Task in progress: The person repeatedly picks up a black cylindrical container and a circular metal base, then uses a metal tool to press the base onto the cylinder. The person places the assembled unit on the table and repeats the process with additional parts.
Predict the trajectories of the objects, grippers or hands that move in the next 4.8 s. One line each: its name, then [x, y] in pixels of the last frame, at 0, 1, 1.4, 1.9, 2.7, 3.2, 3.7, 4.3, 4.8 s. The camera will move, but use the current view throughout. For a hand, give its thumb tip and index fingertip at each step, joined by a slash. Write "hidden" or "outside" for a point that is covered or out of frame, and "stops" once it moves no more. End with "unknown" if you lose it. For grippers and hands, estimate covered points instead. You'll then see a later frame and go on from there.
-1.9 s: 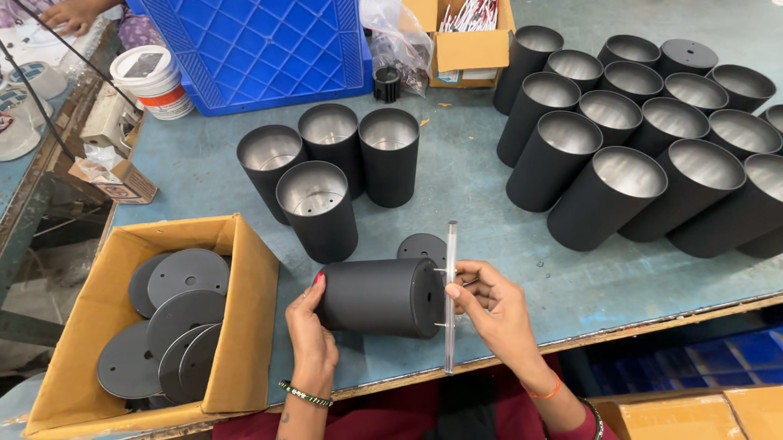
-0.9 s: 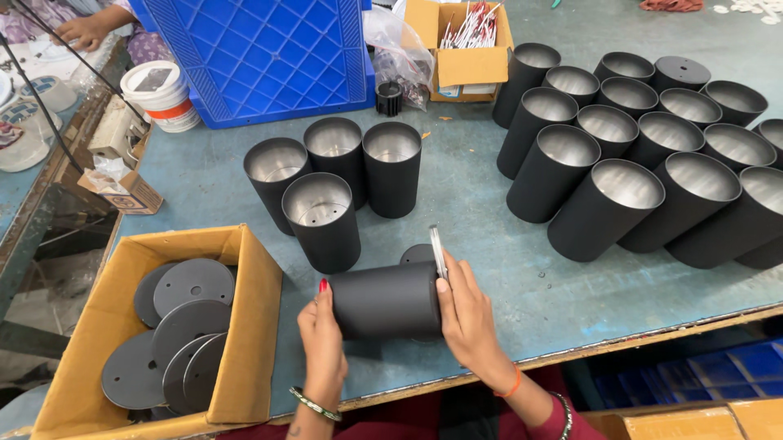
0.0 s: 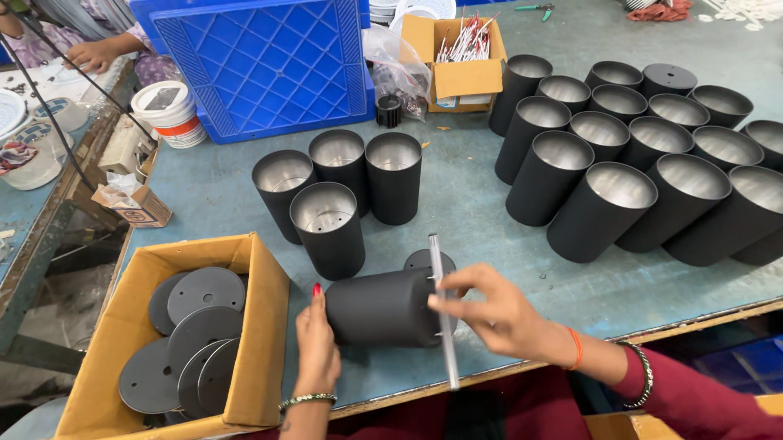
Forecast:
flat bar tool with two pins: [443, 310] [436, 281] [439, 283] [460, 296] [456, 276] [479, 285] [478, 281] [481, 281] [475, 284]
black metal cylinder: [380, 310] [385, 305] [384, 302] [388, 299] [342, 303] [354, 283] [364, 209] stops
black metal cylinder: [548, 178] [548, 178] [548, 178] [548, 178] [548, 178] [548, 178] [548, 178] [548, 178] [531, 193]
black metal cylinder: [328, 231] [328, 231] [328, 231] [328, 231] [328, 231] [328, 231] [309, 199] stops
black metal cylinder: [285, 192] [285, 192] [285, 192] [285, 192] [285, 192] [285, 192] [263, 183] stops
black disc with holes: [425, 308] [436, 293] [434, 288] [445, 281] [456, 283] [472, 295] stops
left hand: [320, 290]/[342, 300] [320, 299]/[343, 306] [318, 301]/[339, 305] [318, 301]/[339, 302] [291, 303]/[306, 306] [390, 296]/[374, 289] [392, 215]/[387, 197] [495, 202]/[505, 169] [525, 222]/[523, 217]
right hand: [459, 314]/[431, 302] [451, 305]/[433, 276] [452, 307]/[440, 268] [466, 300]/[455, 278] [458, 290]/[452, 262] [472, 290]/[467, 265] [473, 291]/[468, 265] [470, 291]/[467, 271] [477, 296]/[475, 287]

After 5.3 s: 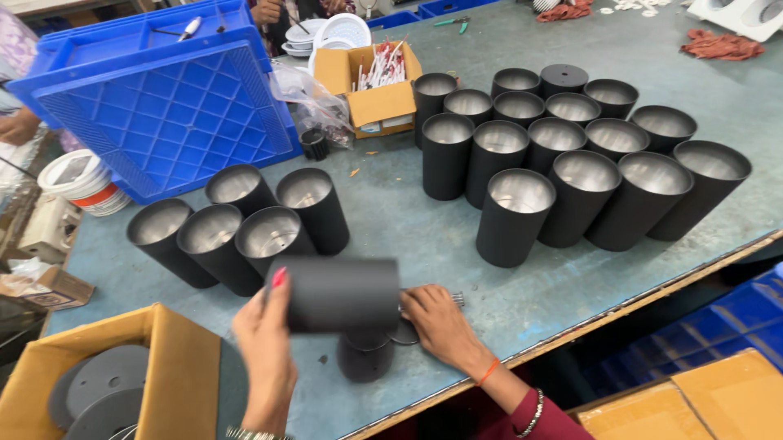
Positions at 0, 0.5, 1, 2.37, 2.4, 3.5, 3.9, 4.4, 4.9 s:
flat bar tool with two pins: [418, 302] [401, 302] [369, 334] [322, 334] [326, 328] [329, 292] [329, 306] [314, 386] [321, 305]
black metal cylinder: [333, 295] [314, 357] [313, 358] [321, 361] [320, 359] [315, 335] [320, 341] [329, 349] [320, 328]
black disc with holes: hidden [366, 347] [368, 347] [362, 355] [363, 350] [360, 333] [359, 327] [361, 352] [335, 300]
left hand: [289, 284]/[300, 284] [246, 348]/[265, 344] [248, 346]/[272, 347] [260, 339]/[284, 346] [261, 339]/[285, 345] [252, 345]/[278, 351] [257, 341]/[282, 353] [277, 320]/[299, 335] [268, 334]/[295, 334]
right hand: [406, 317]/[402, 299] [402, 319]/[401, 294] [368, 350]/[368, 319] [339, 355]/[321, 311] [341, 348]/[324, 303] [332, 305]/[325, 278] [330, 320]/[329, 288] [327, 393]/[299, 366] [347, 333]/[318, 311]

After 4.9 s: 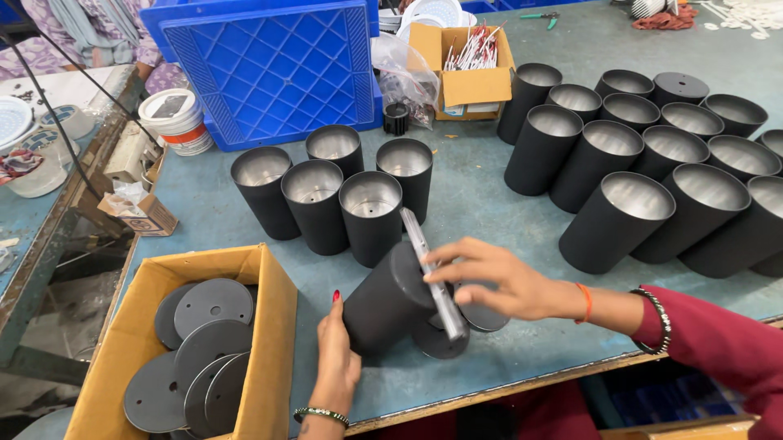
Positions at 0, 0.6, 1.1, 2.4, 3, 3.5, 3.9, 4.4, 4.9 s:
flat bar tool with two pins: [432, 274] [451, 298] [454, 291] [487, 263] [508, 300] [507, 298] [511, 301] [496, 298] [494, 298]
black metal cylinder: [388, 301] [398, 309] [399, 304] [369, 306] [375, 307] [342, 259] [338, 236] [329, 236] [329, 236]
black metal cylinder: [615, 222] [615, 222] [615, 222] [615, 222] [615, 222] [615, 222] [615, 222] [615, 222] [585, 232]
black disc with holes: [414, 275] [436, 294] [439, 286] [453, 276] [452, 275] [444, 276] stops
left hand: [335, 297]/[359, 302] [342, 298]/[361, 306] [343, 297]/[362, 303] [309, 302]/[328, 307] [407, 323]/[382, 304] [372, 276]/[363, 253] [369, 244]/[357, 218] [588, 253]/[610, 204] [571, 265]/[581, 254]
right hand: [455, 307]/[430, 279] [464, 314]/[454, 317] [465, 289]/[448, 285] [492, 277]/[458, 251] [497, 305]/[471, 277] [496, 304]/[475, 276] [494, 303]/[486, 274] [481, 306]/[483, 278] [482, 313]/[483, 281]

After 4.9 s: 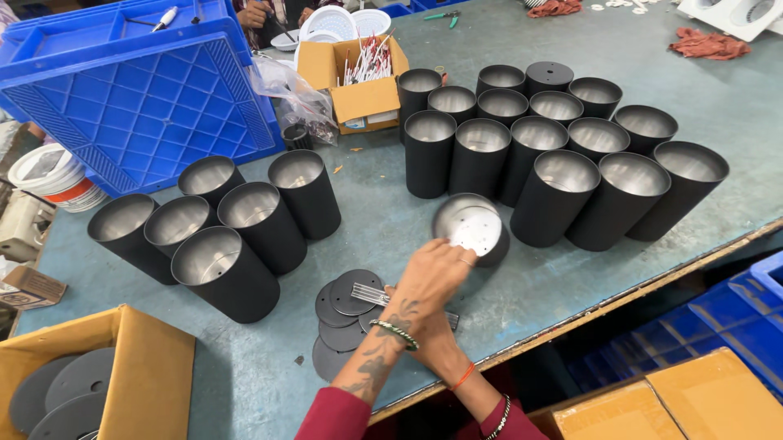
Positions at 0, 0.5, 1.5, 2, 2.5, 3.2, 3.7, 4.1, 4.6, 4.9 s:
flat bar tool with two pins: [404, 307] [407, 307] [342, 332] [305, 347] [282, 329] [268, 379] [296, 360] [342, 324] [334, 348] [295, 370]
black metal cylinder: [471, 230] [297, 316] [291, 347] [292, 349] [294, 341] [293, 342] [298, 337] [298, 335] [288, 349] [290, 361]
black disc with holes: hidden hidden [336, 342] [316, 354] [312, 351] [307, 348] [316, 337] [338, 320] [331, 344] [315, 381]
left hand: [463, 264]/[469, 252] [240, 301]/[245, 295] [221, 332]/[238, 330] [227, 324]/[245, 333] [224, 316]/[244, 330] [228, 316]/[251, 323] [230, 319]/[253, 325] [226, 342]/[249, 339] [211, 350]/[239, 352] [213, 336]/[238, 347]
right hand: [395, 323]/[390, 291] [390, 313]/[385, 289] [336, 342]/[337, 315] [307, 361]/[306, 318] [286, 342]/[287, 306] [273, 390]/[243, 365] [303, 384]/[267, 383] [332, 312]/[343, 276] [325, 340]/[329, 298] [306, 387]/[284, 339]

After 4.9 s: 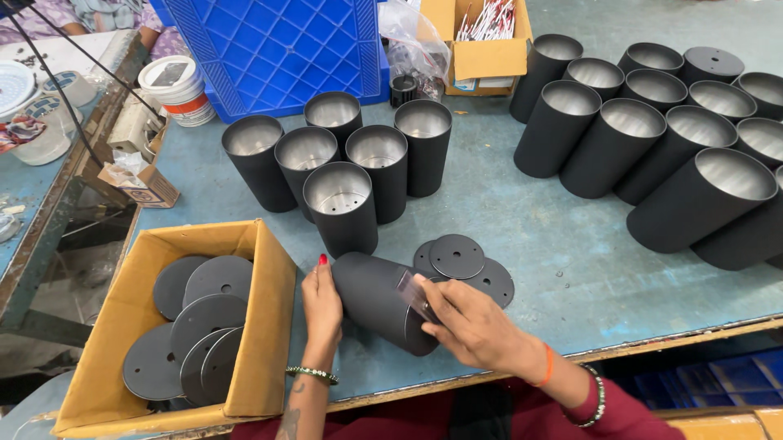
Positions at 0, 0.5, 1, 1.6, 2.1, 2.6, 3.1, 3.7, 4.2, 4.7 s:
flat bar tool with two pins: [425, 306] [432, 275] [460, 268] [430, 294] [448, 280] [452, 280] [449, 263] [491, 256] [479, 251] [504, 257]
black metal cylinder: [384, 301] [389, 285] [405, 290] [397, 297] [393, 279] [393, 280] [394, 276] [389, 268] [368, 294] [388, 297]
black disc with holes: [423, 323] [438, 291] [457, 294] [442, 313] [436, 277] [443, 279] [446, 274] [466, 260] [471, 269] [472, 270]
left hand: [320, 262]/[338, 277] [326, 258]/[347, 269] [344, 258]/[360, 269] [340, 252]/[359, 273] [333, 253]/[356, 263] [331, 255]/[355, 265] [327, 257]/[353, 264] [323, 262]/[347, 265] [304, 272]/[329, 276] [370, 284]/[348, 284]
right hand: [428, 325]/[421, 274] [441, 294]/[430, 250] [458, 273]/[462, 234] [427, 315]/[424, 283] [467, 311]/[446, 313] [466, 298]/[451, 303] [456, 289]/[446, 251] [492, 263]/[490, 252] [486, 266]/[458, 245] [505, 261]/[497, 246]

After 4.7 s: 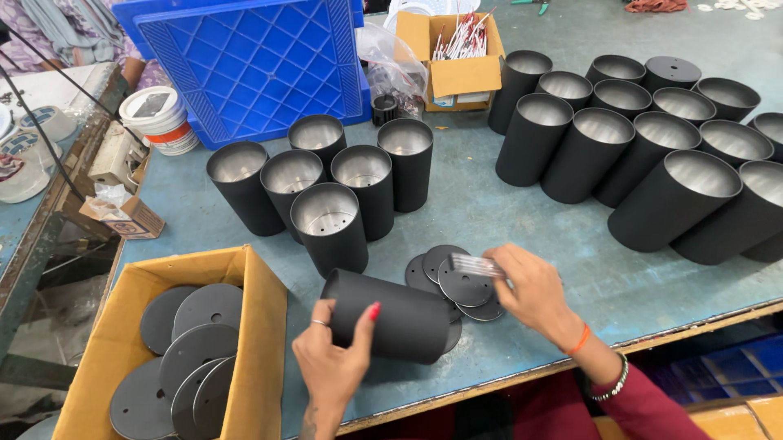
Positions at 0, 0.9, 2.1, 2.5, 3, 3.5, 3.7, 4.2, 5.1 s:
flat bar tool with two pins: [495, 269] [552, 278] [547, 273] [556, 277] [552, 279] [544, 273] [539, 287] [479, 320] [404, 343]
black metal cylinder: [385, 318] [428, 248] [423, 163] stops
black metal cylinder: [533, 139] [533, 139] [533, 139] [532, 155] [436, 258] [406, 326] [407, 324] [408, 321] [396, 324]
black disc with holes: hidden hidden hidden hidden hidden [445, 326] [448, 321] [454, 319] [426, 335]
left hand: [367, 306]/[344, 308] [468, 289]/[461, 272] [508, 159]/[528, 105] [532, 181]/[538, 171] [403, 242]/[398, 240] [344, 299]/[362, 302] [345, 296]/[364, 302] [346, 295]/[365, 301] [339, 288]/[362, 301]
right hand: [497, 274]/[488, 259] [533, 282]/[531, 259] [530, 276]/[530, 250] [535, 277]/[534, 251] [539, 283]/[538, 253] [543, 284]/[549, 256] [531, 302]/[539, 274] [474, 323]/[477, 296] [418, 349]/[398, 319]

